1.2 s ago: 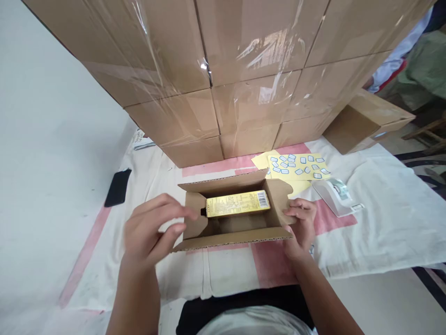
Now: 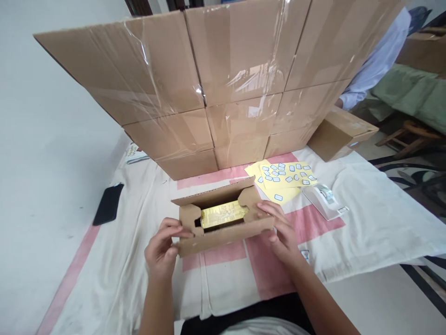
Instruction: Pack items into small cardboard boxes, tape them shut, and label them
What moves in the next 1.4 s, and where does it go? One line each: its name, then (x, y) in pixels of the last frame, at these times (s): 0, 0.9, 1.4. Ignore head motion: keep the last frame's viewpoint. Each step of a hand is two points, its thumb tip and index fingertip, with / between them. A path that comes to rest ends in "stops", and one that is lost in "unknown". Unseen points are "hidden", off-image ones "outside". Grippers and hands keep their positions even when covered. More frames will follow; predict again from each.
left hand: (175, 248)/(179, 227) (200, 217)/(190, 227) (212, 205)/(198, 216)
right hand: (265, 235)/(255, 217) (248, 214)/(240, 210) (347, 201)/(341, 205)

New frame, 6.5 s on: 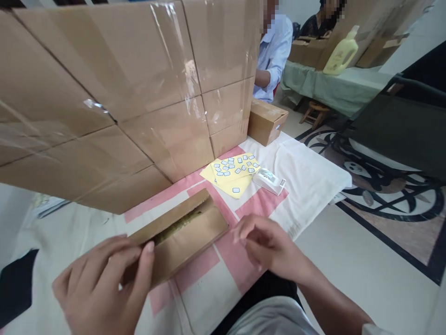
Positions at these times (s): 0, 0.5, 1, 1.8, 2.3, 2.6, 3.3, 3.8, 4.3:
small brown cardboard box: (178, 238) (175, 240) (175, 240) (172, 231) (173, 228) (175, 227) stops
strip of clear tape: hidden (188, 334) (193, 313) (134, 264) (150, 243) (157, 240) (158, 237) stops
left hand: (150, 260)/(142, 270) (185, 332)/(183, 329) (187, 311)/(186, 317) (124, 266)/(123, 269) (140, 240)/(137, 243) (151, 241)/(147, 237) (152, 241)/(147, 239) (153, 241)/(151, 236) (154, 243)/(154, 236)
right hand: (240, 244)/(242, 245) outside (206, 311)/(194, 319) (186, 234)/(174, 218) (182, 233)/(172, 219) (184, 232)/(172, 218) (186, 232)/(176, 217) stops

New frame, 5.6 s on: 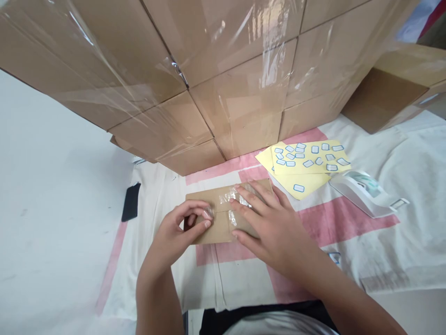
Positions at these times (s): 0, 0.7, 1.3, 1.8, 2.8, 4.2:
left hand: (210, 217)/(209, 207) (210, 217)/(209, 207) (210, 213)/(206, 205) (209, 218)/(204, 211) (212, 215)/(213, 203) (212, 200)/(208, 190)
right hand: (235, 227)/(230, 205) (236, 227)/(232, 206) (237, 226)/(231, 205) (238, 228)/(231, 206) (237, 229)/(231, 205) (270, 204)/(261, 203)

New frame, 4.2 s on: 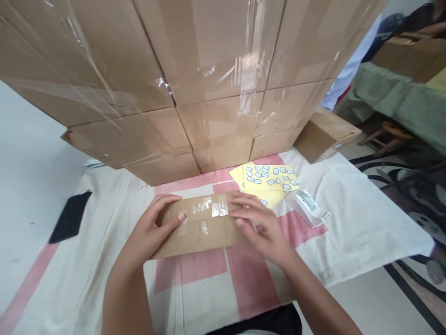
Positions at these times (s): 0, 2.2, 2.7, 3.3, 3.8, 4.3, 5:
small brown cardboard box: (199, 223) hidden (194, 230) (192, 229) (195, 226) (191, 230) (192, 230)
strip of clear tape: (183, 226) hidden (183, 232) (181, 231) (176, 231) (172, 233) (170, 232)
blue-bordered white label: (286, 186) hidden hidden (298, 166) (267, 208) (263, 203) (260, 203)
yellow sheet full of labels: (271, 177) (271, 177) (271, 177) (280, 178) (286, 171) stops
right hand: (239, 215)/(231, 214) (305, 189)/(299, 191) (302, 191)/(293, 187) (290, 172)/(295, 169) (252, 209)/(250, 208) (249, 208)/(245, 202) (249, 206)/(245, 212)

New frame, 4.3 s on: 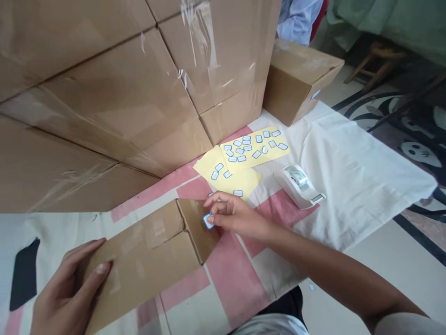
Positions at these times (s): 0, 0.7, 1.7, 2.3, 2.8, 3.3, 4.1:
small brown cardboard box: (150, 261) (152, 260) (154, 253) (155, 252) (155, 252) (153, 255) (149, 257)
right hand: (204, 221)/(205, 209) (201, 221)/(206, 222) (197, 217)/(192, 199) stops

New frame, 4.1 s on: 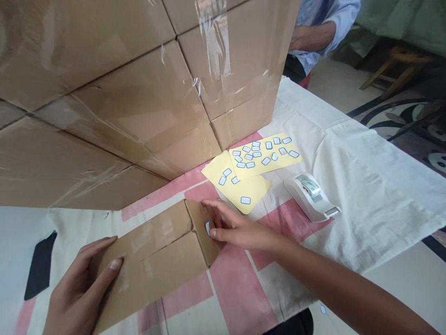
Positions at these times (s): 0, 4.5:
strip of clear tape: (123, 278) (101, 252)
right hand: (207, 233)/(200, 203) (225, 310)/(227, 264)

